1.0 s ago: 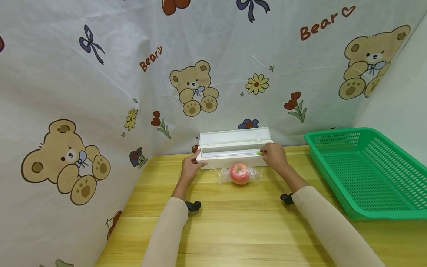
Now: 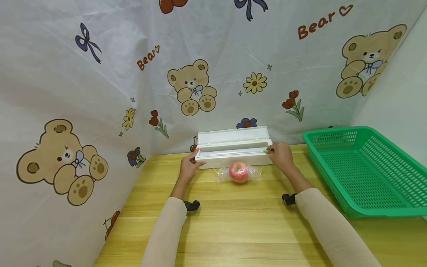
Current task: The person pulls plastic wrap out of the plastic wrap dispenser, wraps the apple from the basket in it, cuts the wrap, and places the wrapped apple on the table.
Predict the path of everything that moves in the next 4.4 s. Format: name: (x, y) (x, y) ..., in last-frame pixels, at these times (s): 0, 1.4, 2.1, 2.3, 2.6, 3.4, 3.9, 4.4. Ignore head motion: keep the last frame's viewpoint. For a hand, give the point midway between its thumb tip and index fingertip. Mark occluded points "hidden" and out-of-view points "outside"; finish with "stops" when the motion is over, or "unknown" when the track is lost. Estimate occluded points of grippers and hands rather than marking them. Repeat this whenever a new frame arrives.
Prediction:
right hand: (271, 151) (270, 150) (274, 150) (275, 149) (274, 149) (273, 155) (267, 157) (266, 159)

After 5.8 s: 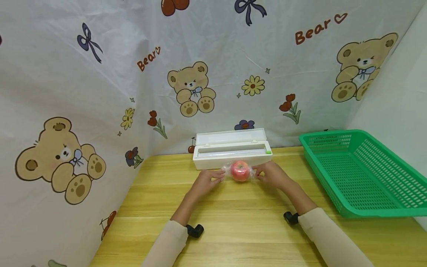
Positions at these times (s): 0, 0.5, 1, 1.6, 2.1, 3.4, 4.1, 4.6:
left hand: (227, 177) (224, 170) (233, 165) (237, 168) (237, 168) (236, 170) (236, 173) (239, 173)
right hand: (258, 177) (260, 167) (252, 166) (243, 170) (242, 170) (242, 170) (243, 174) (243, 175)

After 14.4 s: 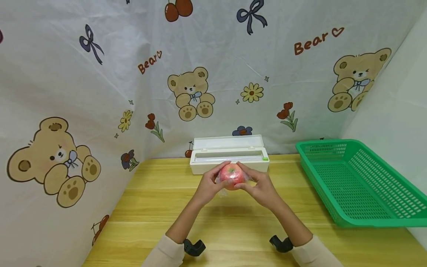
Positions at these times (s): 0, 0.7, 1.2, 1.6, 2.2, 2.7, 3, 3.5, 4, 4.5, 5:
left hand: (234, 171) (231, 169) (230, 168) (230, 168) (227, 166) (227, 167) (230, 169) (233, 168) (233, 169) (234, 169) (232, 166)

